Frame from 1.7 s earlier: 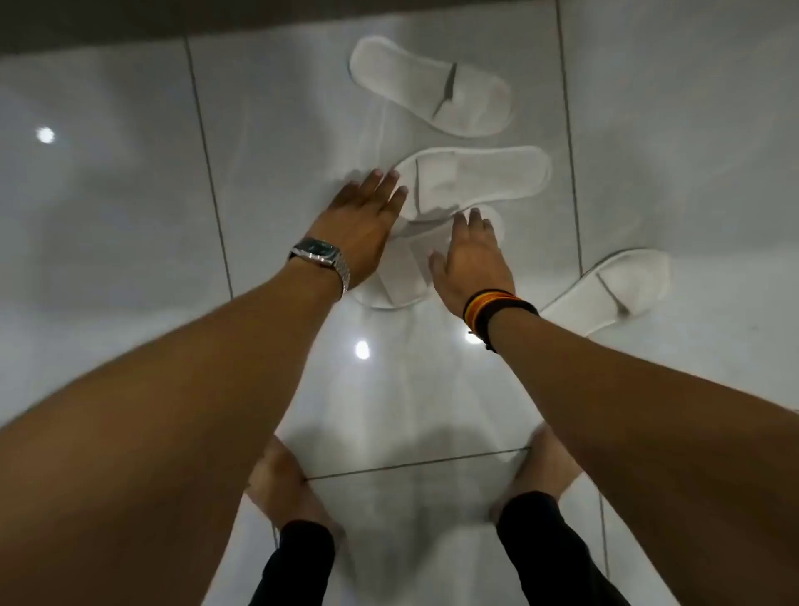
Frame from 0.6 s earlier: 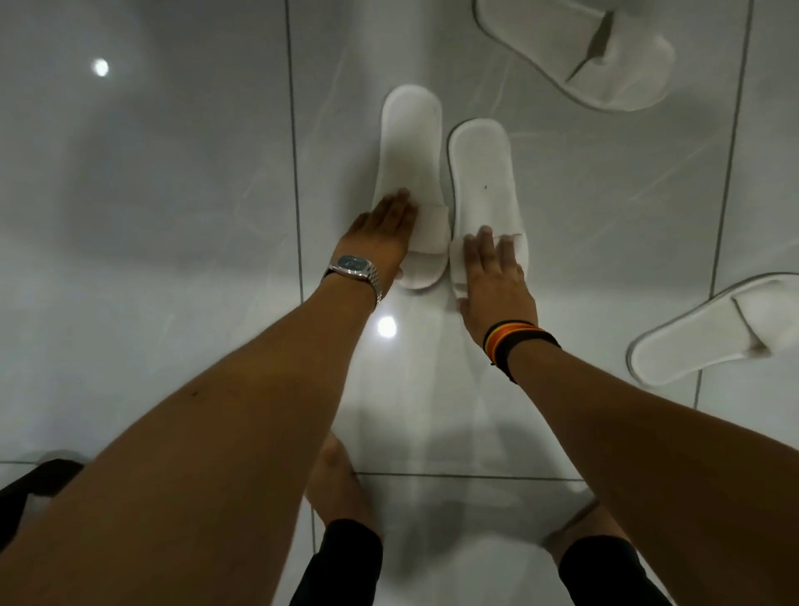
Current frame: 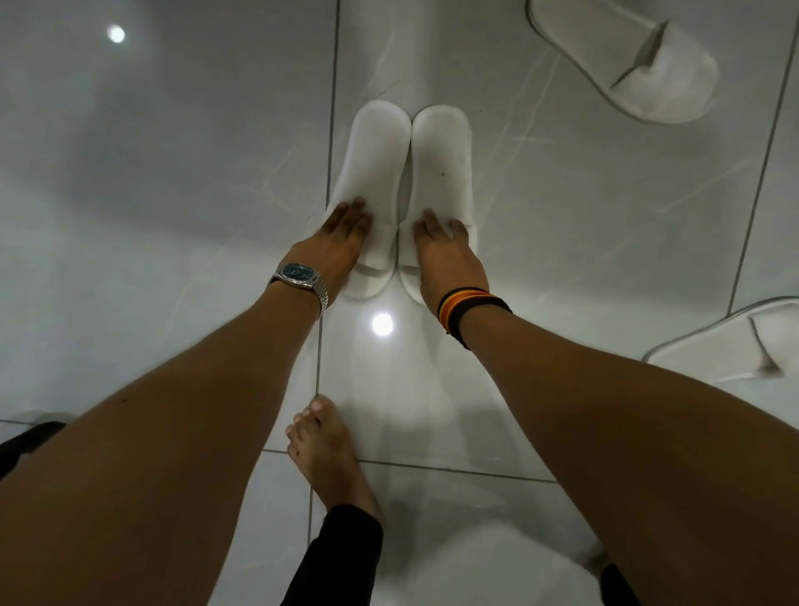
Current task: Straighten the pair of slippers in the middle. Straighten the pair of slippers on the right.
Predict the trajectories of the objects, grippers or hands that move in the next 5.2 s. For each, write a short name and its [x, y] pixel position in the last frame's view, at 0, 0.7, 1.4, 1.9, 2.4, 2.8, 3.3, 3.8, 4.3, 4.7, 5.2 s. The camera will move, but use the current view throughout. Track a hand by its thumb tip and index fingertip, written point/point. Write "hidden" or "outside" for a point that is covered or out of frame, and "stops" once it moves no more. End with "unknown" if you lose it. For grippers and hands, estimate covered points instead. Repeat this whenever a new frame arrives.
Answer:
white slipper: [370, 200] [392, 196] stops
white slipper: [438, 202] [457, 208] stops
white slipper with creased strap: [624, 56] [624, 56] [687, 173] [669, 211] [680, 170] [700, 143] outside [780, 264] [724, 247] [743, 240] [713, 210]
white slipper: [737, 346] [737, 346] [743, 295] [744, 282] [692, 285] [682, 285] [603, 215] [624, 207] [638, 212] [650, 220] [644, 239]
left hand: [328, 268]/[362, 211] [631, 207]/[649, 144] [617, 240]/[677, 197] [666, 377]/[688, 342] [611, 343]/[665, 305] [603, 342]/[661, 300] [573, 288]/[595, 238] [580, 285]/[611, 234] [615, 288]/[636, 219] [618, 270]/[651, 217] [612, 270]/[644, 219]
right hand: [441, 270]/[421, 220] [704, 284]/[737, 230] [725, 325]/[763, 273] [674, 271]/[650, 223] [702, 223]/[663, 174] [700, 198]/[689, 148] [750, 272]/[774, 218] [748, 249]/[770, 255] [725, 299]/[750, 247] [691, 292]/[725, 273] [693, 315]/[727, 259]

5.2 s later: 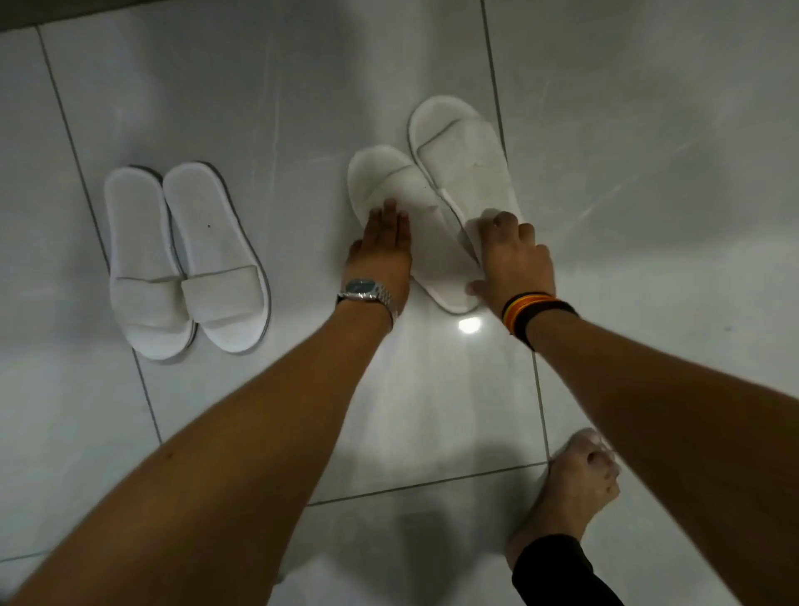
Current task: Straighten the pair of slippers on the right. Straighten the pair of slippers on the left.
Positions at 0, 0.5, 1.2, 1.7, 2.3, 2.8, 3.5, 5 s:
white slipper: [146, 264] [146, 264] [146, 264] [146, 264] [146, 264] [126, 255] outside hidden
white slipper: [217, 257] [217, 257] [217, 257] [217, 257] [217, 257] [198, 247] [45, 284] [114, 316]
white slipper with creased strap: [468, 185] [465, 169] [360, 241] [420, 234] [435, 228] [435, 228] [435, 228] [412, 222]
white slipper: [413, 230] [449, 245] [478, 220] [484, 212] [504, 210] [504, 210] [504, 210] [487, 208]
left hand: [387, 269]/[399, 213] [389, 226]/[391, 161] [407, 256]/[357, 183] [445, 279]/[417, 197] [318, 274]/[291, 220] [146, 325]/[137, 262] [31, 353]/outside [439, 295]/[455, 241]
right hand: [483, 288]/[492, 228] [451, 303]/[482, 269] [466, 297]/[501, 235] [481, 291]/[508, 229] [409, 298]/[430, 233] [229, 326]/[205, 280] [96, 353]/[61, 307] [529, 314]/[539, 268]

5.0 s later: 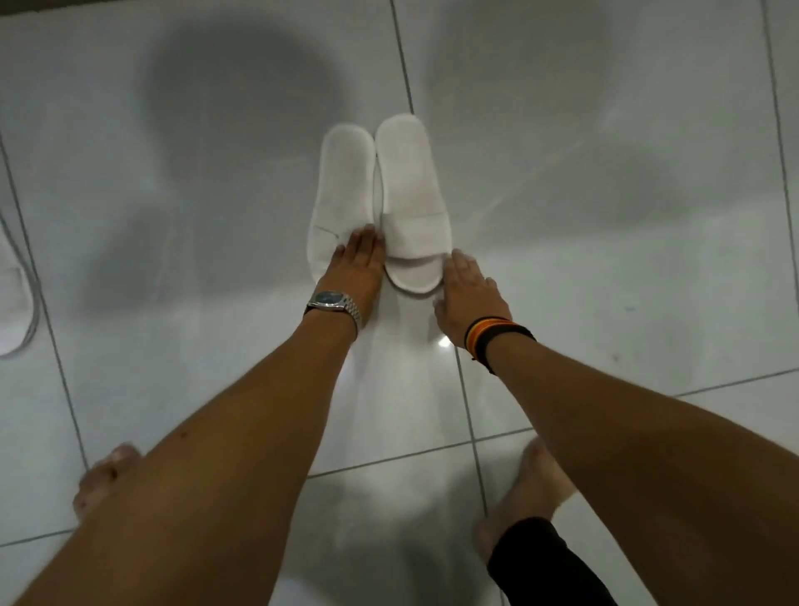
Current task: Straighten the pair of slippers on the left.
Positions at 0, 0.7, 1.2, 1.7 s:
white slipper with creased strap: [343, 215] [427, 191] [456, 179] [470, 179]
white slipper: [413, 204] [493, 185] [520, 163] [535, 165]
left hand: [364, 280]/[377, 229] [424, 250]/[440, 195] [471, 241]/[469, 185] [474, 226]/[482, 176]
right hand: [447, 297]/[456, 255] [509, 252]/[503, 222] [538, 225]/[538, 199] [552, 221]/[557, 197]

